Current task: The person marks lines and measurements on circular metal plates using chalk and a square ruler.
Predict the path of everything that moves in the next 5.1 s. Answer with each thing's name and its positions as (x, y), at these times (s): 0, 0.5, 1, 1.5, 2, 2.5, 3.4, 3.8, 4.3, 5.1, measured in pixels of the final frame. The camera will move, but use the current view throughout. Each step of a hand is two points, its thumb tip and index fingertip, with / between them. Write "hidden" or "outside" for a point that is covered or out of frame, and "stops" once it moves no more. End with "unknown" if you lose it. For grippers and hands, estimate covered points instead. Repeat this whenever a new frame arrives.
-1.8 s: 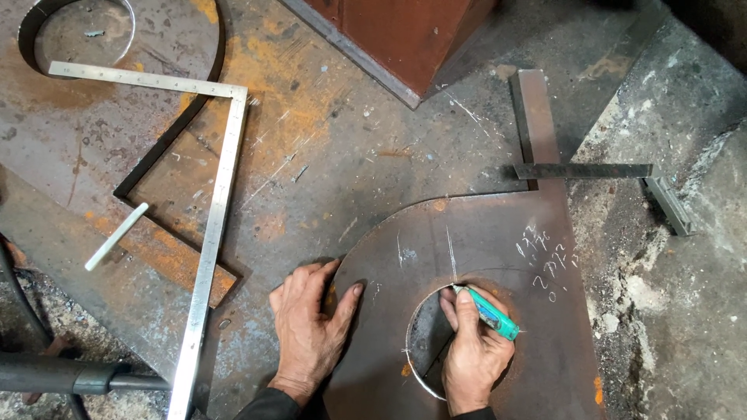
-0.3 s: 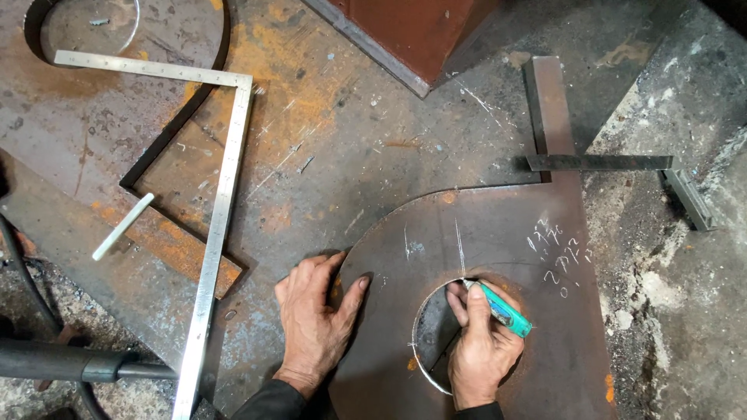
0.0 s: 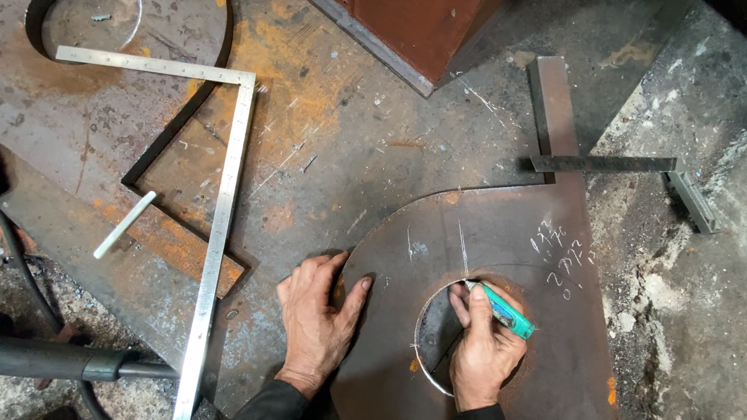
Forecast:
right hand: (482, 293)/(483, 286) (480, 293)/(481, 284) (474, 293)/(475, 284) (471, 293)/(473, 284) (472, 293)/(474, 284) (473, 295)/(475, 286) (482, 309)/(486, 299) (478, 291)/(480, 282) stops

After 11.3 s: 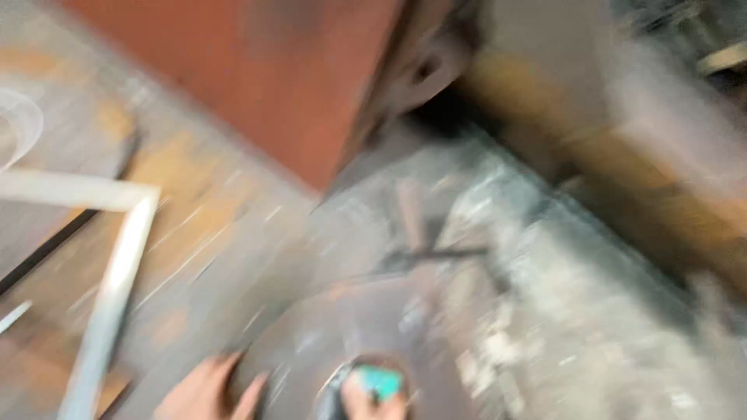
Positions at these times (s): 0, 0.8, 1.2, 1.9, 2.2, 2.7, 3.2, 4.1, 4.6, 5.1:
teal paint marker pen: (379, 381) (393, 361) (390, 361) (389, 361) (388, 361) (384, 363) stops
left hand: (259, 370)/(241, 348) (287, 358)/(263, 332) (286, 355)/(262, 329) stops
right hand: (369, 383)/(379, 370) (373, 357)/(379, 349) (370, 358)/(376, 351) (369, 358)/(375, 350) (367, 358)/(372, 352) (366, 359)/(370, 351) (365, 358)/(370, 351) (363, 360)/(366, 353) stops

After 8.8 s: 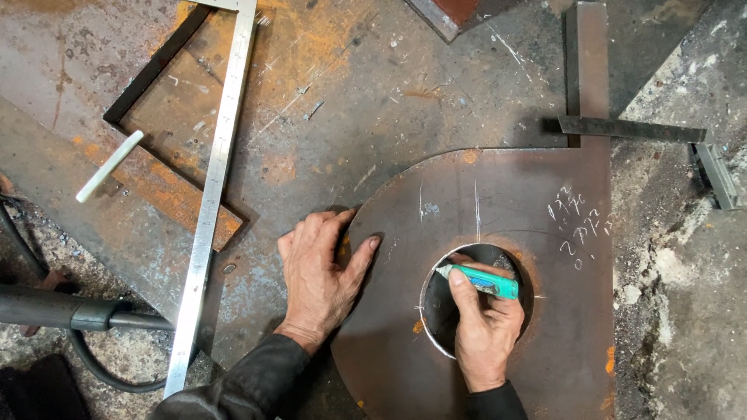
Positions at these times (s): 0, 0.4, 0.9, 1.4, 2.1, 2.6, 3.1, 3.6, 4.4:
right hand: (459, 277)/(465, 267) (455, 277)/(460, 268) (455, 278)/(459, 269) (453, 278)/(457, 272) (453, 278)/(457, 269) (449, 284)/(453, 276) stops

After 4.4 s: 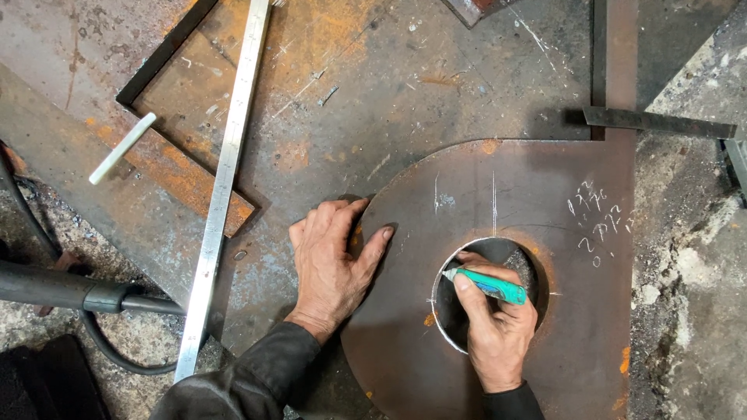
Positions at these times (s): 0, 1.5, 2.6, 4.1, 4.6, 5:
teal paint marker pen: (489, 285) (485, 289) (479, 293) stops
right hand: (461, 282)/(468, 271) (457, 287)/(460, 279) (453, 295)/(456, 286) (450, 298)/(451, 289) (447, 304)/(447, 298) (448, 300)/(451, 292)

